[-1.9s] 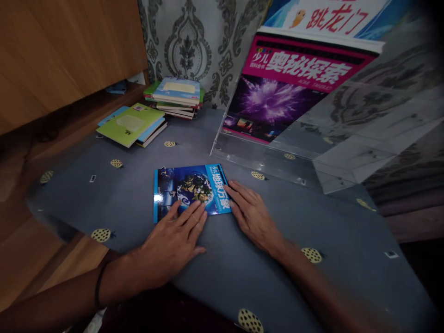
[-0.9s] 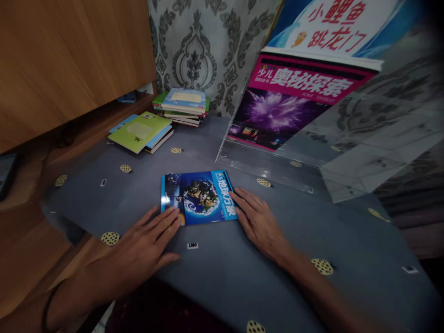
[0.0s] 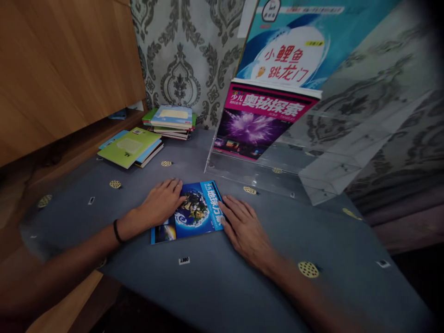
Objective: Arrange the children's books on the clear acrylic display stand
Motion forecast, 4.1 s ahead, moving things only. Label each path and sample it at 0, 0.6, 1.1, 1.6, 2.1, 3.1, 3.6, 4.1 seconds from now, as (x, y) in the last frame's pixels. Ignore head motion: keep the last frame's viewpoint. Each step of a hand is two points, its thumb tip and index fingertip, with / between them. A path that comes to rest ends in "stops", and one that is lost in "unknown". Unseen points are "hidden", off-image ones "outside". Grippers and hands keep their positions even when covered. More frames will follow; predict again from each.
blue book with Earth cover: (188, 211) (190, 213) (193, 216) (211, 204) (221, 189) (269, 94) (286, 90) (257, 122)
left hand: (185, 195)/(182, 183) (193, 189)/(189, 187) (203, 178)/(191, 187) (204, 163)/(198, 172) unknown
right hand: (221, 218)/(214, 203) (178, 255)/(168, 233) (198, 228)/(189, 211) (234, 195)/(251, 173) (248, 178)/(227, 189) (290, 111)/(286, 115) unknown

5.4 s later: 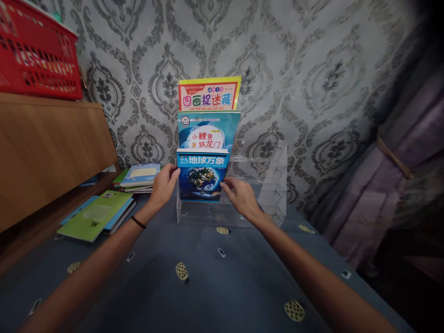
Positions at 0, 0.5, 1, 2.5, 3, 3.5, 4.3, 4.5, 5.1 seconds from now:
left hand: (179, 169)/(179, 172) (178, 171)/(179, 172) (179, 174)/(180, 174) (179, 166)/(180, 173) (178, 168)/(178, 170) (178, 170)/(178, 171) (173, 186)/(173, 183) (157, 204)/(156, 198) (96, 235)/(104, 219)
right hand: (222, 183)/(219, 182) (222, 184)/(219, 181) (222, 185)/(219, 182) (220, 175)/(218, 180) (221, 173)/(224, 181) (222, 177)/(218, 180) (212, 185)/(210, 186) (214, 187)/(212, 186) (188, 232)/(182, 233)

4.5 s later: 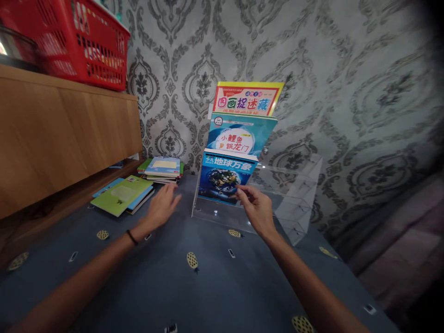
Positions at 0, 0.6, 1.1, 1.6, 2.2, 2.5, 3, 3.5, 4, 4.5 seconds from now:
green book with girl on cover: (123, 194) (124, 191) (116, 223) (115, 233) (180, 256) stops
left hand: (178, 195)/(177, 189) (122, 211)/(129, 199) (143, 239)/(157, 228) (124, 211)/(115, 200) (151, 245)/(150, 245) (187, 257)/(189, 240) (159, 240)/(163, 229) (147, 242)/(160, 229) (145, 239)/(159, 226) (155, 243)/(170, 231)
right hand: (237, 189)/(233, 188) (204, 226)/(198, 226) (199, 233)/(192, 233) (200, 233)/(193, 234) (198, 237)/(191, 232) (195, 242)/(187, 235) (195, 243)/(187, 235) (155, 249)/(156, 228) (177, 252)/(177, 233) (195, 257)/(193, 237)

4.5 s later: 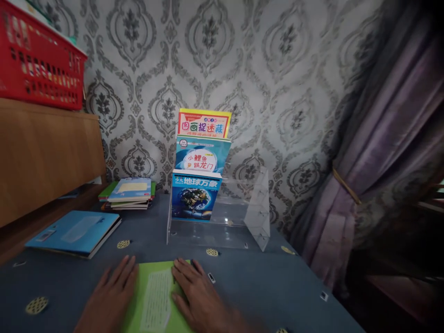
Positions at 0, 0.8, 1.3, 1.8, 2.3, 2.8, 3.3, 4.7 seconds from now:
green book with girl on cover: (155, 300) (155, 300) (155, 300) (155, 300) (155, 300) (150, 292) (160, 307) outside
left hand: (121, 292)/(141, 269) (116, 304)/(135, 282) (103, 307)/(123, 284) (106, 307)/(121, 285) outside/(144, 313) outside/(144, 314) (133, 315)/outside (128, 330)/(144, 311)
right hand: (171, 297)/(168, 271) (173, 298)/(168, 270) outside/(126, 323) unknown

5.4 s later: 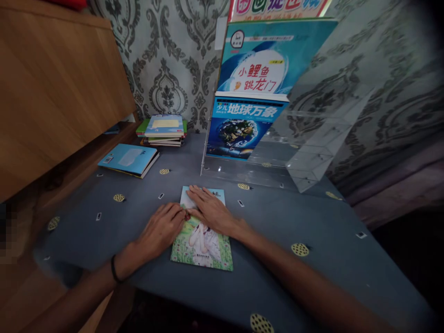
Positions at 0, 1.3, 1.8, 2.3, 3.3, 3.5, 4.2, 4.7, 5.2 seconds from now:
left hand: (185, 218)/(187, 218) (192, 197)/(206, 192) (211, 209)/(230, 206) (212, 237)/(242, 238) (217, 229)/(218, 206) (197, 206)/(200, 193) (190, 200)/(196, 191) stops
right hand: (186, 210)/(184, 192) (230, 196)/(221, 184) (229, 198)/(220, 185) (228, 198)/(219, 186) (225, 200)/(217, 189) (222, 204)/(215, 192) (183, 265)/(164, 258) (180, 295)/(172, 259) (209, 281)/(203, 244)

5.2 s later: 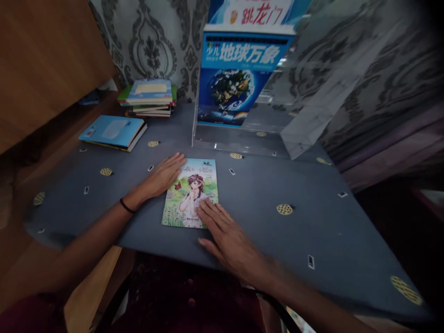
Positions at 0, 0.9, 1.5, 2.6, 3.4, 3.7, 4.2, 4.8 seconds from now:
green book with girl on cover: (193, 191) (193, 191) (195, 192) (189, 184) (198, 172) (190, 174) (204, 157) (269, 35)
left hand: (181, 170)/(186, 161) (176, 167)/(179, 157) (180, 163)/(175, 151) (163, 152)/(169, 144) (174, 169)/(179, 163) (163, 170)/(167, 163) (180, 154)/(183, 159) (217, 63)/(201, 81)
right hand: (199, 238)/(194, 208) (204, 177)/(207, 160) (208, 177)/(208, 161) (211, 184)/(201, 175) (226, 174)/(205, 171) (224, 179)/(203, 176) (230, 159)/(226, 169) (288, 66)/(270, 72)

